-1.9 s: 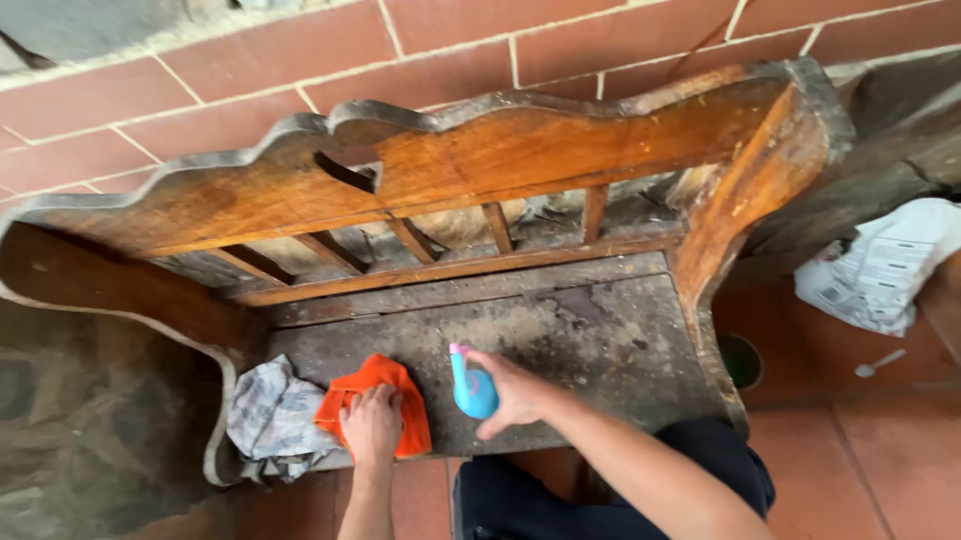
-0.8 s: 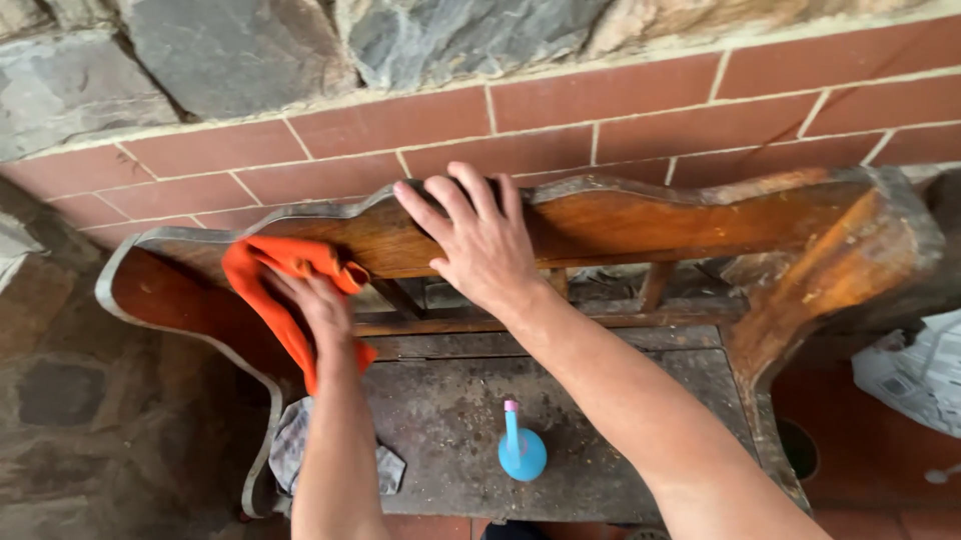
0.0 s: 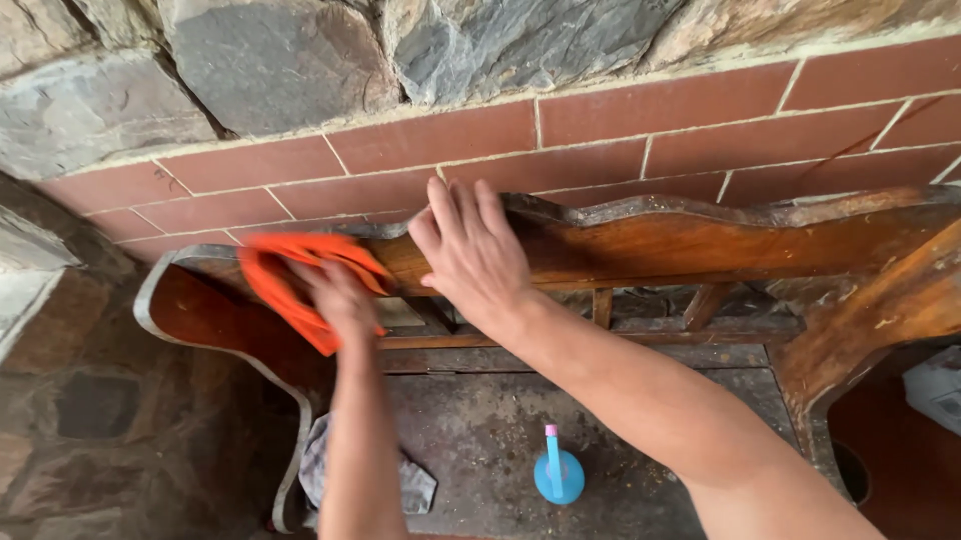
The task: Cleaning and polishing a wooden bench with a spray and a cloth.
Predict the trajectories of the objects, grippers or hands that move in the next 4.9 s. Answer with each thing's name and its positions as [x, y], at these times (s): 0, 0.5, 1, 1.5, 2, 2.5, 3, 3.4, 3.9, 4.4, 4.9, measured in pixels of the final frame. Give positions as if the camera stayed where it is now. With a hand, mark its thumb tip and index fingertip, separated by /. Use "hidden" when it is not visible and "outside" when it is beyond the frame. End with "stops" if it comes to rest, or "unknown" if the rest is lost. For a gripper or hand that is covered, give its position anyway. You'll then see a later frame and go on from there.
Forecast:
orange cloth: [297, 280] [288, 306] [305, 305] [192, 287] [194, 280] [254, 307] [285, 321] [314, 317] [345, 322] [365, 297] [355, 278]
left hand: [328, 258]/[287, 246] [313, 276]/[280, 262] [317, 294]/[282, 289] [234, 243]/[238, 241] [228, 266]/[199, 240] [277, 292]/[244, 291] [307, 290]/[270, 293] [376, 289]/[334, 273] [416, 288]/[371, 270] [441, 266]/[402, 236] [408, 270]/[390, 237]
right hand: [430, 283]/[429, 206] [439, 275]/[413, 204] [443, 270]/[413, 206] [438, 275]/[411, 205] [436, 271]/[409, 206] [440, 272]/[413, 206] [440, 273]/[413, 206] [442, 273]/[414, 206] [443, 268]/[416, 204] [442, 261]/[424, 207] [455, 266]/[414, 186]

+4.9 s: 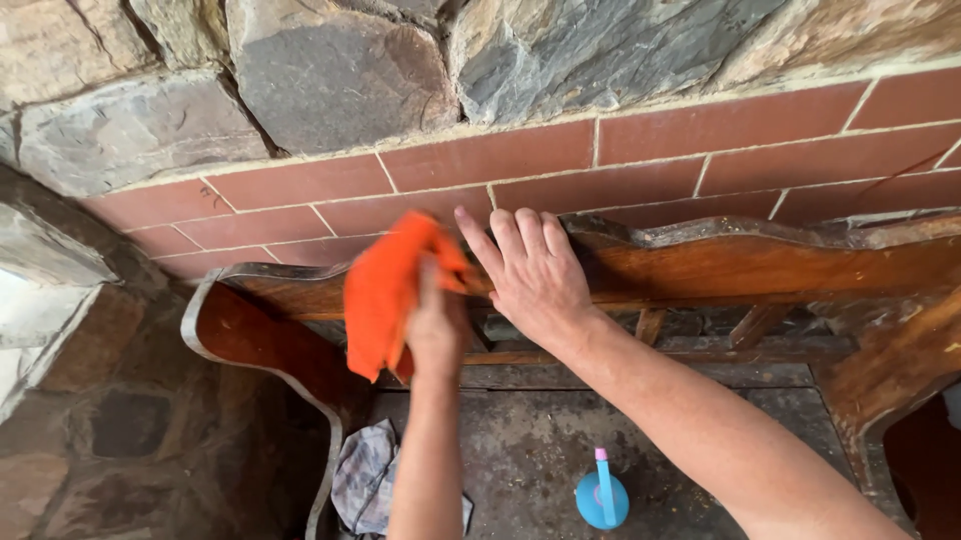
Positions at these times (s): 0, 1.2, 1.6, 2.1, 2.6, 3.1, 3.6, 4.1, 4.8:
orange cloth: [390, 293] [402, 277] [357, 297] [342, 294] [401, 316] [418, 293] [370, 273] [357, 283] [385, 310]
left hand: [445, 288]/[430, 254] [461, 262]/[437, 231] [424, 268]/[371, 245] [393, 289]/[344, 268] [429, 297]/[371, 284] [485, 272]/[452, 243] [418, 251]/[376, 235] [408, 249]/[372, 234] [365, 268]/[355, 240]
right hand: [499, 289]/[472, 207] [501, 251]/[474, 194] [501, 253]/[473, 196] [505, 252]/[479, 193] [502, 251]/[480, 193] [502, 254]/[482, 198] [510, 260]/[501, 212] [526, 285]/[503, 197] [534, 298]/[543, 221]

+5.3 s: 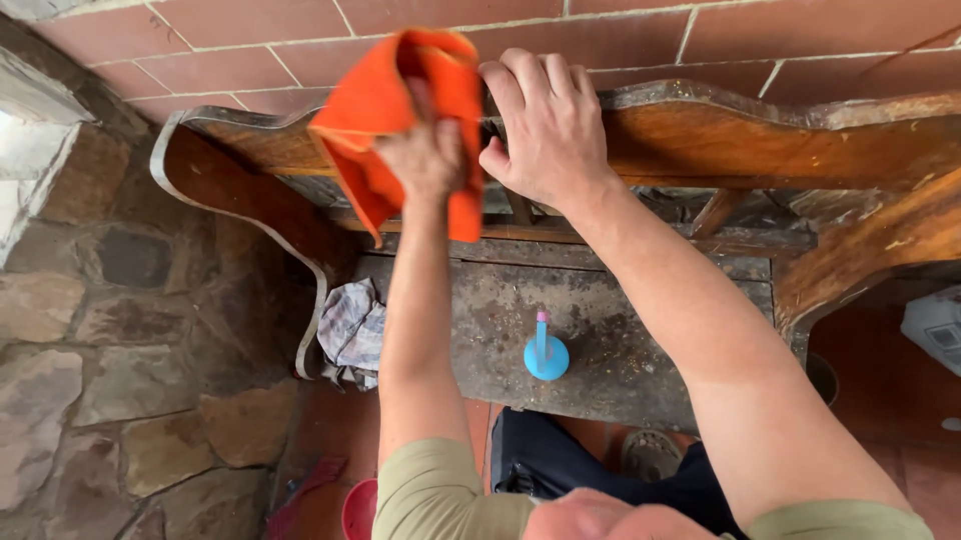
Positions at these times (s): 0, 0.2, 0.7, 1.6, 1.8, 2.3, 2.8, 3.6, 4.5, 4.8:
orange cloth: [393, 127] [372, 168] [373, 119] [336, 169] [373, 168] [285, 146] [289, 168] [347, 120] [431, 168] [476, 154]
left hand: [449, 118]/[412, 82] [385, 142]/[336, 132] [410, 101]/[362, 72] [353, 153]/[322, 158] [408, 148]/[374, 127] [247, 109]/[200, 95] [284, 145]/[262, 144] [403, 133]/[360, 104] [453, 150]/[434, 119] [492, 140]/[499, 118]
right hand: [502, 143]/[496, 74] [505, 131]/[502, 65] [510, 138]/[503, 58] [516, 130]/[501, 50] [518, 135]/[503, 53] [521, 131]/[505, 51] [516, 131]/[498, 47] [512, 126]/[496, 42] [476, 118]/[506, 11] [493, 125]/[497, 12]

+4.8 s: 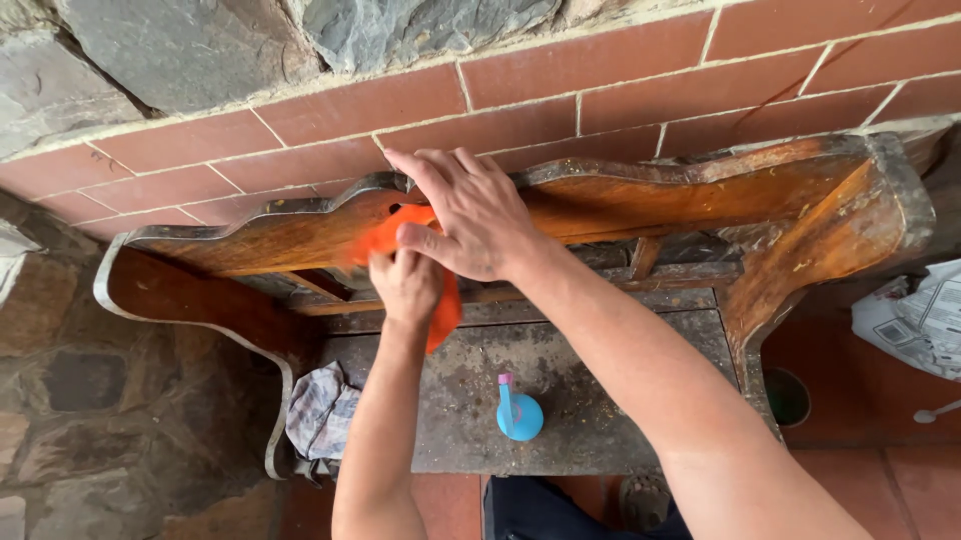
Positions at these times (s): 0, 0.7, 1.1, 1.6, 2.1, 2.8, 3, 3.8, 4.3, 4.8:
orange cloth: [413, 255] [469, 295] [389, 257] [539, 291] [411, 289] [435, 292] [428, 285] [400, 295] [465, 310] [444, 324]
left hand: [426, 240]/[427, 221] [427, 248]/[429, 219] [429, 256]/[427, 236] [463, 233]/[442, 205] [435, 227]/[428, 213] [419, 220]/[410, 218] [411, 211]/[386, 219] [334, 252]/[345, 251] [434, 253]/[427, 221] [412, 250]/[415, 216]
right hand: [407, 243]/[400, 145] [409, 241]/[395, 163] [407, 242]/[398, 165] [420, 232]/[405, 158] [451, 227]/[469, 145] [458, 221]/[477, 152] [460, 222]/[479, 155] stops

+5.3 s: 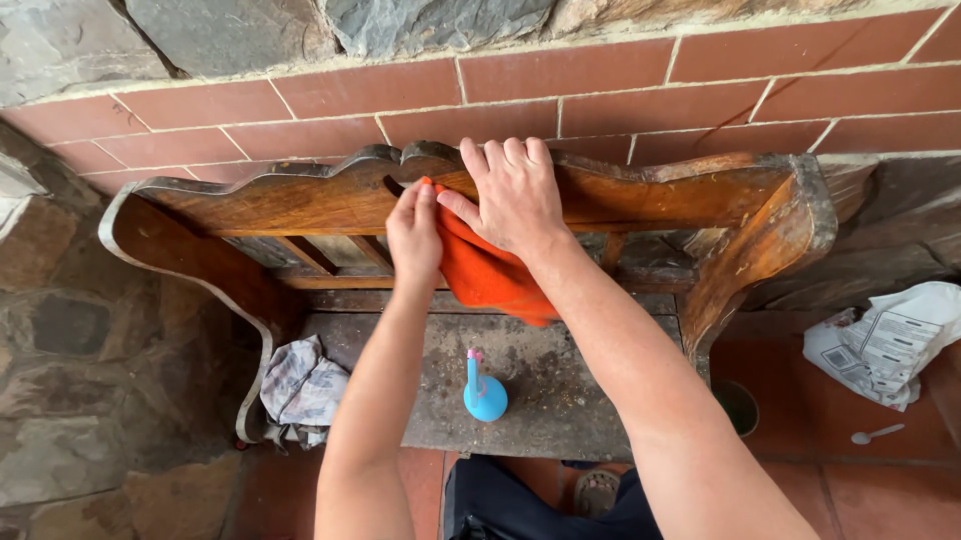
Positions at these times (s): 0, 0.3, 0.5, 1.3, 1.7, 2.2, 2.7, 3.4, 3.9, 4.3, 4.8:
orange cloth: [480, 270] [464, 292] [332, 260] [427, 231] [418, 260] [419, 253] [373, 240] [364, 240] [367, 247] [337, 247] [353, 245]
left hand: [421, 187]/[431, 181] [415, 221]/[416, 202] [392, 201]/[393, 183] [402, 164]/[397, 147] [396, 172]/[403, 152] [381, 169]/[391, 149] [334, 158]/[336, 156] [329, 184]/[337, 159] [330, 184]/[342, 158] [277, 177]/[284, 158] [336, 166]/[345, 153]
right hand: [439, 195]/[474, 138] [439, 196]/[472, 139] [447, 194]/[474, 140] [472, 205]/[479, 141] [474, 212]/[479, 142] [476, 213]/[482, 143] [472, 207]/[482, 144] [469, 211]/[486, 144] [479, 214]/[479, 142] stops

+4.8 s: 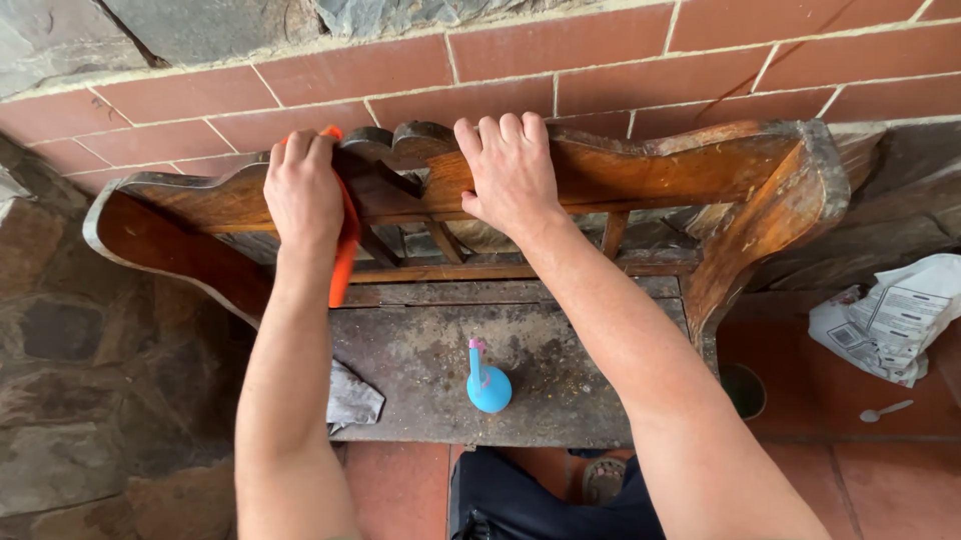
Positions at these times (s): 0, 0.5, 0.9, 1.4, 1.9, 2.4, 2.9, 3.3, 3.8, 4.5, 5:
orange cloth: [344, 233] [300, 254] [228, 208] [332, 254] [317, 244] [364, 233] [329, 327] [377, 343] [364, 343] [395, 372] [376, 344]
blue spray bottle with pink nozzle: [486, 384] [486, 384] [486, 384] [486, 384] [486, 384] [486, 384] [486, 384] [486, 384] [498, 376] [512, 364] [512, 364]
left hand: [322, 151]/[331, 137] [220, 184]/[228, 168] [205, 185]/[188, 190] [362, 235]/[358, 223] [365, 223]/[356, 213] [329, 206]/[317, 196] [308, 301]/[300, 290] [376, 334]/[368, 328] [360, 342]/[351, 331] [382, 373]/[381, 358] [324, 350]/[327, 349]
right hand: [472, 195]/[471, 118] [462, 198]/[458, 116] [391, 208]/[336, 124] [404, 175]/[333, 127] [376, 199]/[332, 133] [376, 199]/[338, 134] [430, 329]/[420, 255] [470, 428]/[479, 347] [486, 400]/[491, 362] [449, 475]/[432, 380] [393, 337]/[399, 327]

